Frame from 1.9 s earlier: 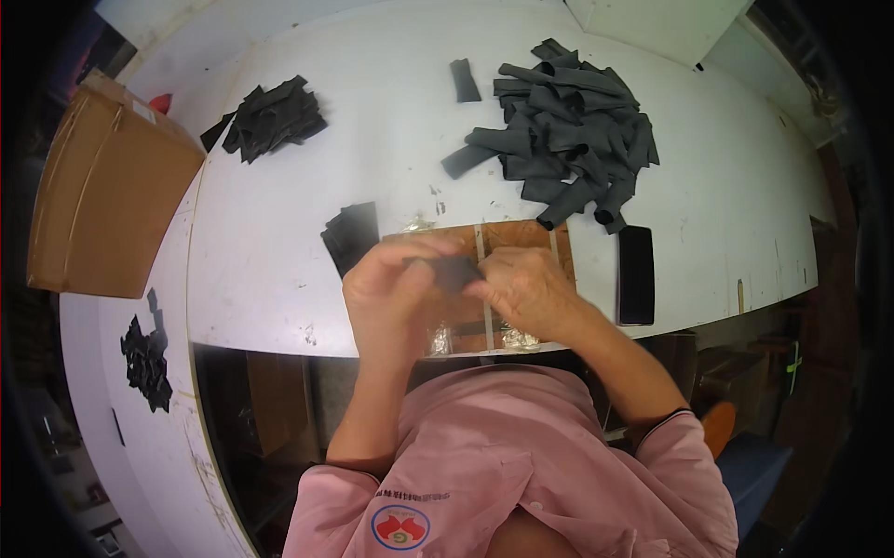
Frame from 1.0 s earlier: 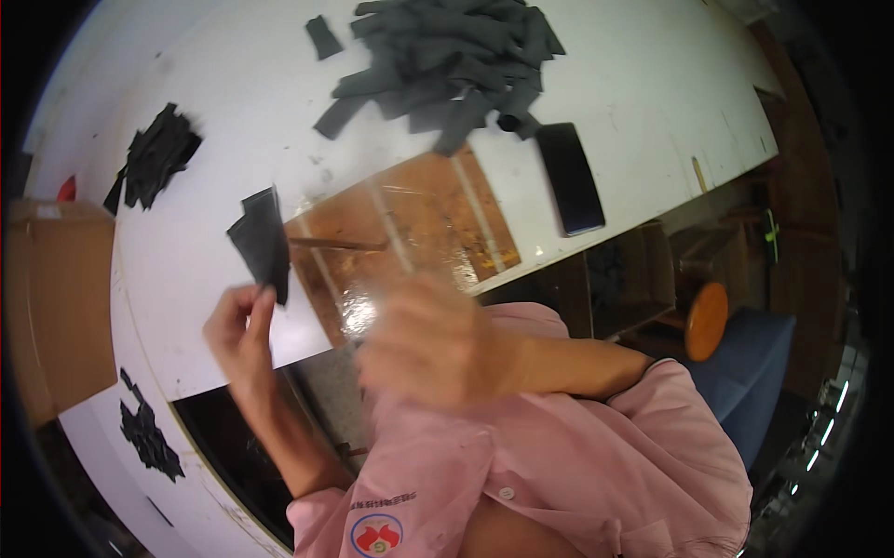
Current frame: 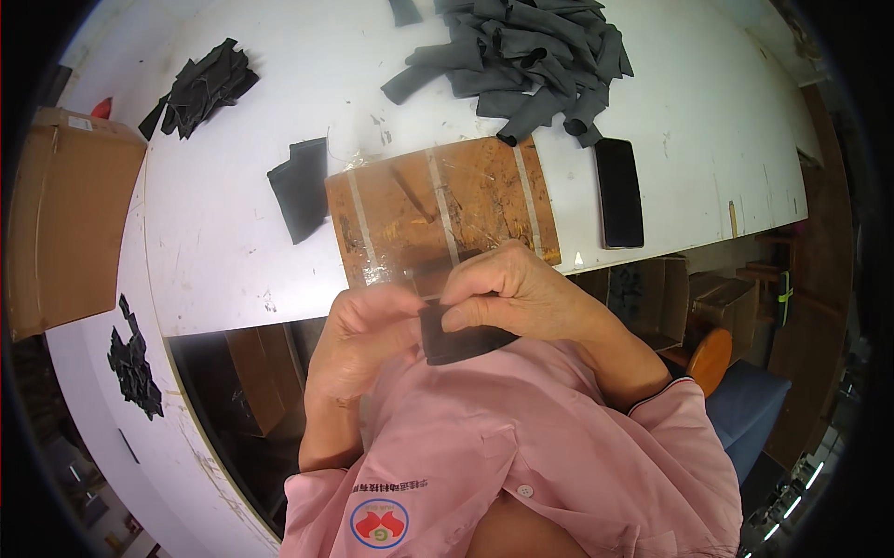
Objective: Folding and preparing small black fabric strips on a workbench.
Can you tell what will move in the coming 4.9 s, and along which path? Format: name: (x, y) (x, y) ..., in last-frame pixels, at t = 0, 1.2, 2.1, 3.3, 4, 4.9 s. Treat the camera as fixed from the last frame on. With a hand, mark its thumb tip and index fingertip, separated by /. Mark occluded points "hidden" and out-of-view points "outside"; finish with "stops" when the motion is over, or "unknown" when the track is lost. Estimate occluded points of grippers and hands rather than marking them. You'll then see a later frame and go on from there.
black fabric sleeve: (458, 338) (396, 243) (407, 269) (400, 193) (384, 193) (396, 190)
left hand: (423, 329)/(425, 316) (370, 273)/(358, 253) (378, 267)/(377, 241) (365, 189)/(383, 160) (346, 209)/(367, 171) (432, 196)/(421, 169)
right hand: (451, 327)/(451, 313) (399, 278)/(396, 292) (426, 252)/(433, 249) (407, 154)/(417, 188) (386, 165)/(404, 193) (421, 212)/(434, 191)

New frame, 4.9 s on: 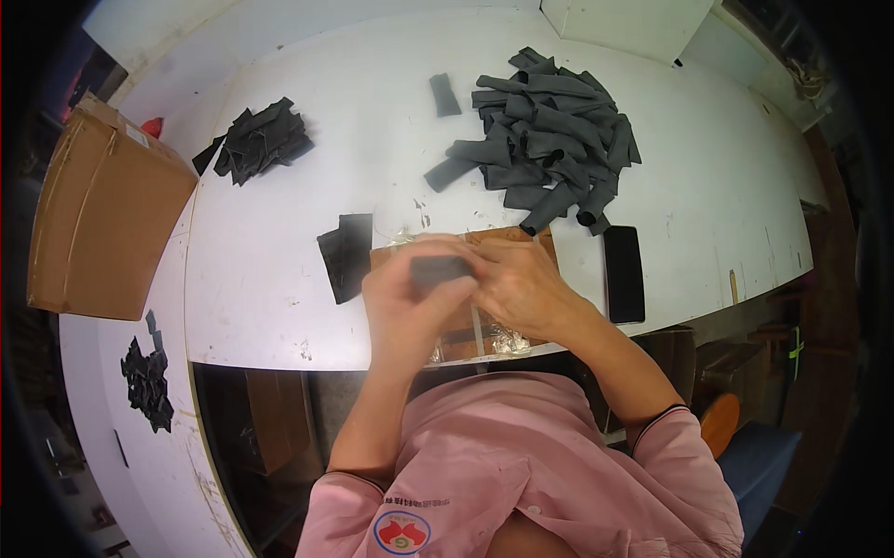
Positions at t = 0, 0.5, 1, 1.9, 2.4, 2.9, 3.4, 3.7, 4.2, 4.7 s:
black fabric sleeve: (440, 271) (464, 265) (468, 274) (526, 112) (541, 103) (541, 103) hidden hidden hidden hidden
black fabric sleeve: (342, 265) (342, 265) (342, 265) (342, 265) (353, 250) (341, 231) (434, 322) (462, 326) (460, 321) (466, 318)
left hand: (469, 278)/(462, 257) (480, 277)/(475, 264) (463, 275)/(468, 257) (352, 246)/(356, 239) (343, 239)/(339, 238) (322, 222)/(318, 220) (416, 342)/(418, 319) (426, 343)/(425, 331) (438, 336)/(441, 337) (446, 344)/(444, 347)
right hand: (457, 290)/(468, 273) (459, 299)/(468, 290) (462, 291)/(464, 277) (491, 182)/(479, 204) (469, 322)/(469, 328) (449, 358)/(457, 358) (431, 335)/(436, 324) (456, 325)/(474, 322) (486, 328)/(479, 320) (486, 328)/(487, 319)

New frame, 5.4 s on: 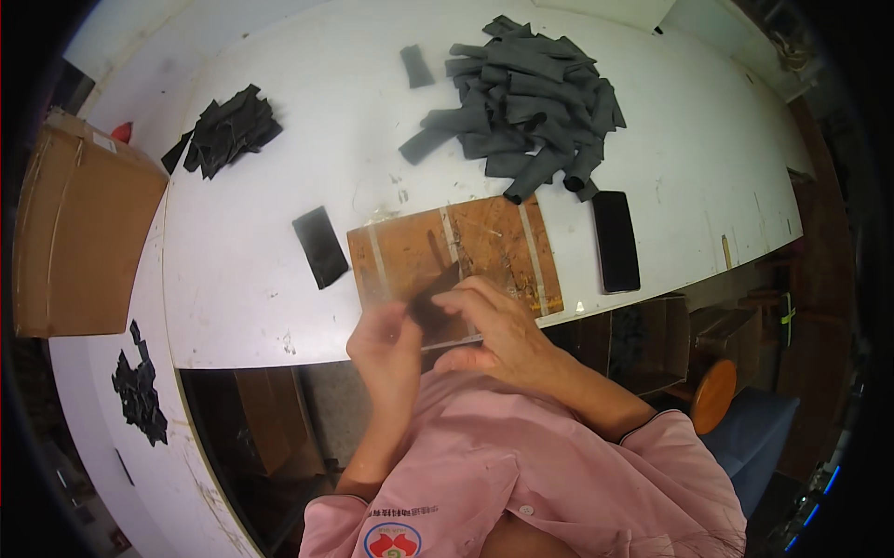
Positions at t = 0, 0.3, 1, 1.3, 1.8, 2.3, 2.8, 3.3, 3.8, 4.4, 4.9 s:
black fabric sleeve: (434, 296) (445, 297) (427, 280) (436, 301) (440, 294) (411, 262) (414, 225) (442, 259) (398, 246) (446, 246) (403, 249)
left hand: (415, 316)/(412, 311) (437, 320)/(430, 307) (421, 304)/(416, 284) (420, 310)/(406, 285) (427, 295)/(425, 275) (362, 246)/(411, 170) (387, 241)/(401, 205) (420, 268)/(418, 240) (380, 270)/(376, 264) (465, 248)/(452, 234) (352, 254)/(371, 234)
right hand: (438, 356)/(448, 308) (454, 321)/(450, 308) (451, 292)/(450, 302) (449, 285)/(455, 300) (456, 289)/(467, 284) (435, 207)/(445, 233) (424, 213)/(440, 244) (436, 238)/(439, 255) (444, 272)/(453, 245) (445, 261)/(455, 250) (440, 264)/(460, 251)

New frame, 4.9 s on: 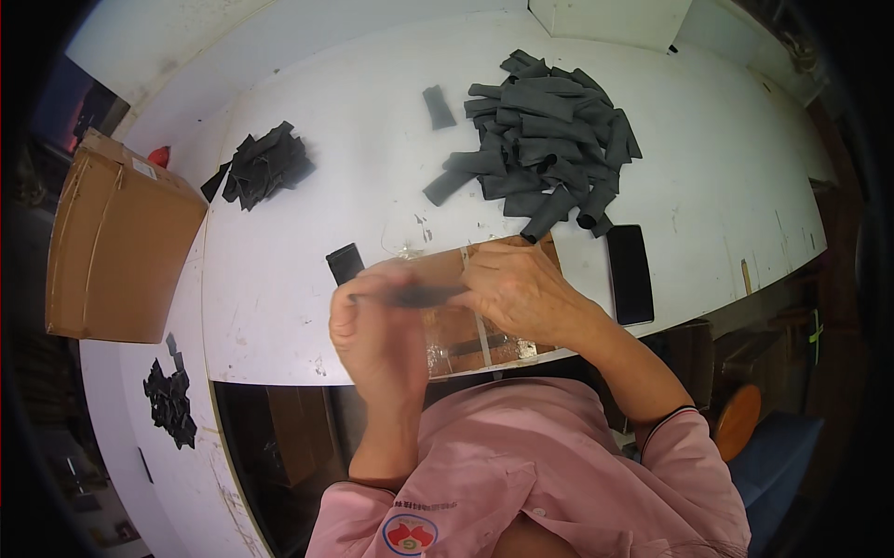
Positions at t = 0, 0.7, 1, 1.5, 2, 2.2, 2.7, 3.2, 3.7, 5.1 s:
black fabric sleeve: (416, 296) (531, 96) (539, 116) hidden hidden hidden hidden hidden hidden hidden
black fabric sleeve: (346, 266) (346, 266) (338, 273) (429, 337) (461, 336) (455, 338) (456, 345) (419, 312) (437, 322) (377, 464)
left hand: (370, 303)/(386, 286) (343, 266)/(323, 260) (329, 260)/(325, 260) (426, 352)/(431, 334) (444, 363)/(445, 370) (442, 350)/(444, 356) (439, 346)/(440, 343) (433, 339)/(424, 332) (423, 341)/(413, 321) (370, 350)/(378, 305)
right hand: (453, 306)/(472, 293) (504, 176)/(481, 209) (488, 282)/(485, 289) (439, 338)/(441, 327) (463, 341)/(474, 333) (474, 345)/(477, 338) (469, 358)/(480, 350) (465, 338)/(464, 331) (444, 330)/(447, 343) (410, 361)/(447, 356)

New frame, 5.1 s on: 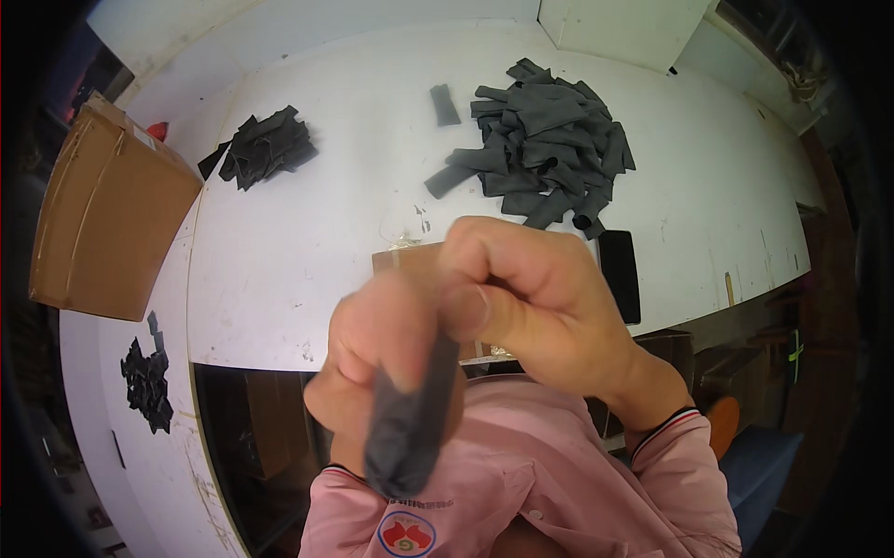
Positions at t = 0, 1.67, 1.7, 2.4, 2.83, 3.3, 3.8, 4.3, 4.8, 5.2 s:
black fabric sleeve: (412, 412) (463, 267) (466, 260) (451, 274) (462, 280) (436, 269) (432, 272) (488, 221) hidden hidden
left hand: (400, 302)/(410, 260) (476, 276)/(462, 260) (480, 277)/(466, 262) (447, 276)/(452, 252) (470, 277)/(466, 267) (403, 265)/(408, 248) (385, 253)/(398, 254) (401, 239)/(410, 238) (328, 159)/(283, 134) (309, 150)/(286, 131)
right hand: (452, 303)/(475, 312) (459, 286)/(471, 273) (460, 287)/(469, 274) (460, 288)/(467, 274) (466, 289)/(473, 276) (458, 286)/(477, 277) (451, 295)/(476, 287) (479, 230)/(490, 238) (496, 220)/(505, 205) (500, 225)/(511, 217)

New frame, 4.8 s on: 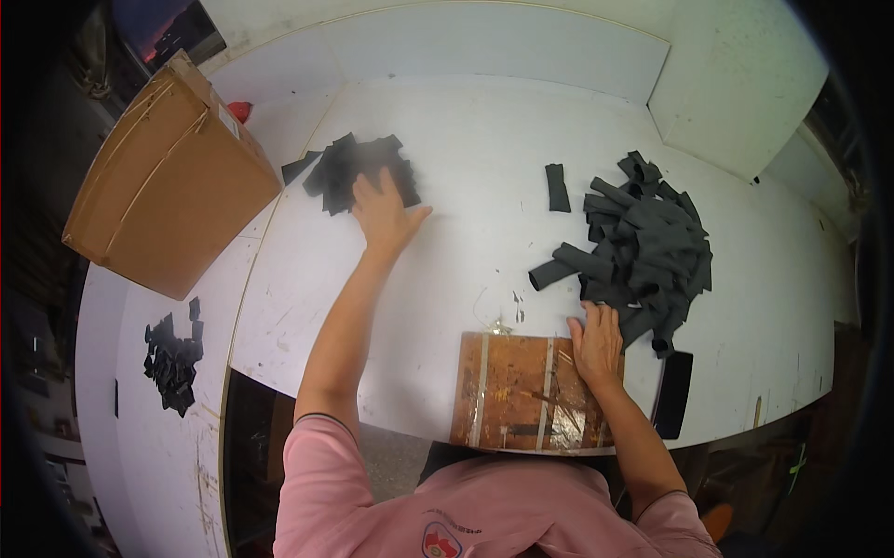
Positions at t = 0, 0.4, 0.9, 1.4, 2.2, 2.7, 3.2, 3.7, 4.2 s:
pile of flat black fabric pieces: (360, 172) (354, 173) (372, 191) (424, 278) (431, 317) stops
black fabric sleeve: (298, 167) (298, 167) (298, 167) (298, 167) (298, 167) (298, 167) (315, 164) (361, 219) (356, 246)
large heap of dark gray fabric tubes: (643, 251) (643, 251) (643, 251) (643, 251) (643, 251) (643, 251) (643, 251) (643, 251) (674, 248)
left hand: (424, 212)/(382, 171) (401, 189)/(379, 161) (372, 218)/(379, 197) (406, 344)/(419, 312) (385, 343)/(400, 292) (311, 191)/(298, 169) (314, 181)/(309, 172) (348, 240)/(349, 221) (338, 259)/(340, 251)
right hand: (579, 319)/(590, 306) (581, 325)/(592, 318) (581, 319)/(590, 320) (578, 312)/(587, 315) (581, 316)/(588, 320) (578, 320)/(587, 323) (577, 328)/(587, 332) (566, 321)/(574, 312) (608, 278)/(617, 259)

